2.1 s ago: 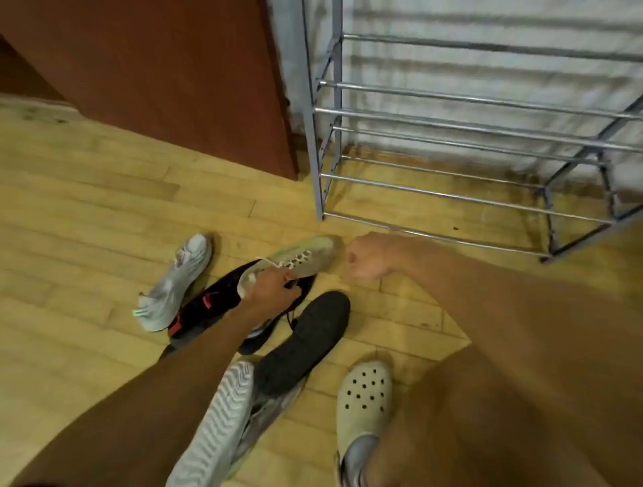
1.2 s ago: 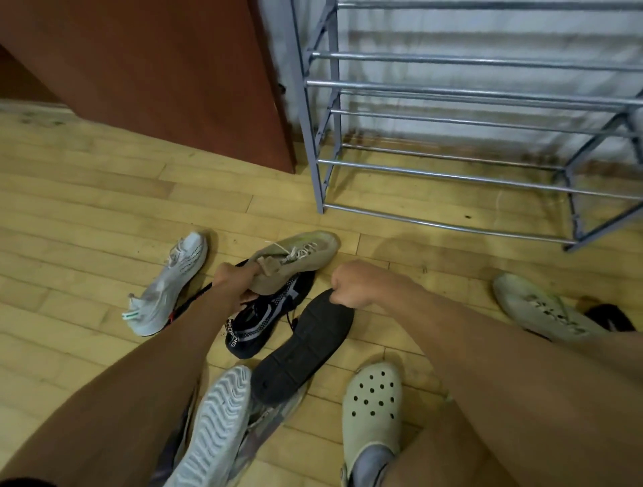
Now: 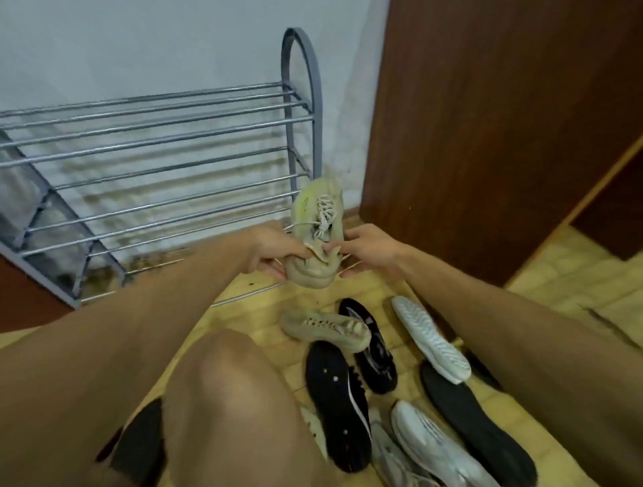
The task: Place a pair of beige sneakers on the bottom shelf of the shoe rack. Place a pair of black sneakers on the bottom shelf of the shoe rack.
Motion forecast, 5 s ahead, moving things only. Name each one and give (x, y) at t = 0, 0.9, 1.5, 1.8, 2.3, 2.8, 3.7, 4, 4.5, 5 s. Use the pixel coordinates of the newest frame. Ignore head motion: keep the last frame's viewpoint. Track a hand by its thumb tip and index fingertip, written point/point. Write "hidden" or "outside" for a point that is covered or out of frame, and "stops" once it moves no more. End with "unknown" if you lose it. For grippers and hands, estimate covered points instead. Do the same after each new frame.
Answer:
beige sneaker with lime accent: (316, 231) (300, 299) (284, 314) (268, 291) (257, 255) (263, 258) stops
beige sneaker with lime accent: (325, 328) (339, 334) (335, 314) (311, 286) (289, 251) stops
left hand: (314, 252)/(307, 252) (288, 331)/(286, 317) (282, 333)/(280, 330) (269, 310)/(266, 309) (261, 272)/(258, 270) (262, 269)/(257, 272) (331, 310)/(334, 315) (357, 365)/(361, 361) (357, 358)/(358, 359) (353, 351)/(356, 348)
right hand: (322, 248)/(322, 252) (346, 329)/(355, 313) (353, 333)/(364, 331) (323, 304)/(334, 308) (293, 265)/(301, 270) (300, 263)/(305, 267) (379, 331)/(385, 339) (397, 371)/(401, 355) (374, 363)/(392, 354) (376, 373)/(381, 372)

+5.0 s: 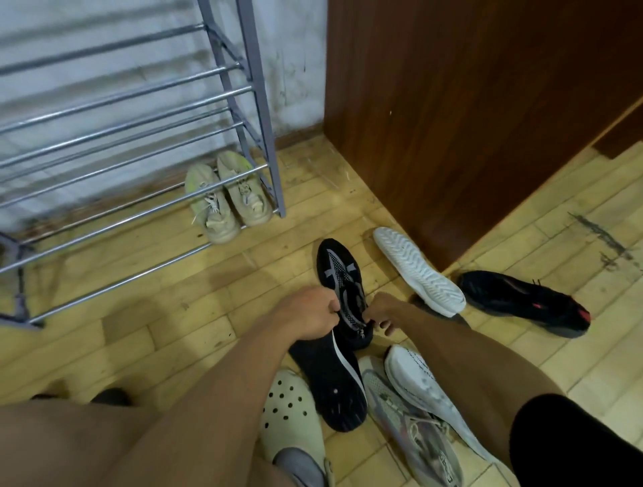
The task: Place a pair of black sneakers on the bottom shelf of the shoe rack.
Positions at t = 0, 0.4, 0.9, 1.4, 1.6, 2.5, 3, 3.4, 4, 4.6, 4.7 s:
black sneaker with grey pattern: (344, 292) (343, 292) (257, 137) hidden hidden outside (65, 413) (48, 416) (123, 315) (120, 238) (115, 235)
black sneaker with grey pattern: (34, 451) (34, 451) (34, 451) (34, 451) (34, 451) (34, 451) (33, 473) outside (45, 336) (65, 254) (65, 252)
left hand: (337, 311)/(340, 303) (319, 329)/(323, 326) (281, 220)/(266, 210) unknown
right hand: (363, 321)/(368, 318) (358, 322)/(364, 319) (304, 217)/(292, 202) unknown

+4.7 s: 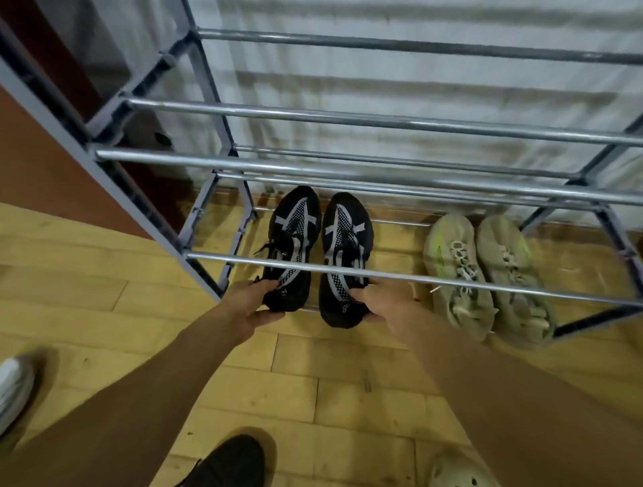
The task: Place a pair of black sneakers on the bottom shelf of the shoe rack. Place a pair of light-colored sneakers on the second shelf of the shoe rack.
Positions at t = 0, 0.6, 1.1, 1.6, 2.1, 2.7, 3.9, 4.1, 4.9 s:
left hand: (277, 285)/(278, 288) (266, 305)/(259, 304) outside outside outside outside unknown
right hand: (348, 290)/(358, 288) (349, 313)/(352, 290) outside/(201, 458) outside outside outside unknown

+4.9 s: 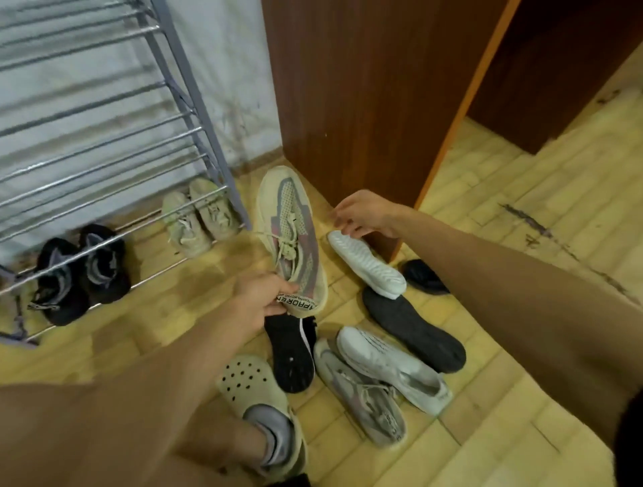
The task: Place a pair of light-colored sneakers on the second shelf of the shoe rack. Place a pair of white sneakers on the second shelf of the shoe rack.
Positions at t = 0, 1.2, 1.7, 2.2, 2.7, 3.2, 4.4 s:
cream sneaker with grey-pink panels: (290, 241) (317, 314) (257, 279) (189, 255) (149, 197) (147, 184) (145, 188)
cream sneaker with grey-pink panels: (360, 395) (373, 412) (357, 356) (238, 243) (182, 175) (177, 163) (183, 173)
left hand: (300, 291)/(291, 279) (329, 362)/(316, 349) (284, 316)/(273, 314) (207, 285)/(200, 289) (156, 215)/(147, 216) (147, 195)/(145, 197) (353, 346)/(353, 341)
right hand: (338, 216)/(332, 220) (386, 432)/(386, 410) (391, 358)/(386, 353) (275, 273)/(279, 263) (205, 203)/(214, 199) (189, 178)/(201, 182) (384, 346)/(392, 344)

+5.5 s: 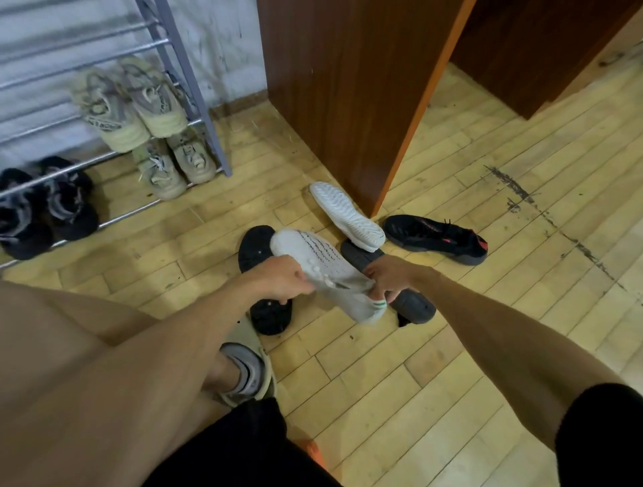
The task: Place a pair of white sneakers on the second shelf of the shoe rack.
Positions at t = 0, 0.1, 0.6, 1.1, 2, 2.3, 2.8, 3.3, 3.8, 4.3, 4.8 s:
white sneaker with green heel tab: (328, 274) (308, 246) (149, 92) outside outside outside outside outside outside outside outside
left hand: (315, 286)/(306, 288) (315, 271)/(302, 276) (168, 134)/(158, 117) outside outside outside outside outside outside outside outside
right hand: (374, 295)/(368, 292) (356, 279)/(345, 268) (179, 139)/(195, 137) outside outside outside outside outside outside outside outside

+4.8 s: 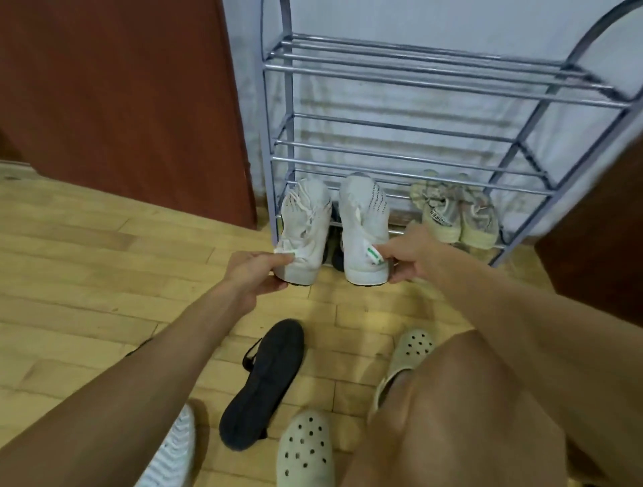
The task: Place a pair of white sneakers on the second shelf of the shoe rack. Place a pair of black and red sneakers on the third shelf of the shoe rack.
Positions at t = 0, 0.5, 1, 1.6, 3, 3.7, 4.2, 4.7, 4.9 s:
white sneaker with green heel tab: (364, 229) (364, 196) (356, 197) stops
white sneaker with green heel tab: (302, 230) (326, 184) (324, 186) (320, 193) stops
black sneaker with red tabs: (180, 349) (180, 349) (180, 349) (180, 349) (182, 354) (183, 315) (254, 204) (422, 172) (497, 213)
left hand: (296, 258)/(289, 262) (321, 203)/(311, 202) (317, 206)/(312, 204) (233, 295)/(235, 287) (129, 365)/(121, 381) (148, 384)/(157, 383) (220, 273)/(223, 263) (480, 243)/(472, 220) (582, 285)/(595, 267)
right hand: (365, 258)/(379, 259) (362, 211)/(373, 220) (352, 205)/(360, 216) (282, 253)/(287, 251) (215, 350)/(210, 350) (172, 349)/(208, 343) (248, 272)/(246, 253) (553, 211)/(524, 203) outside

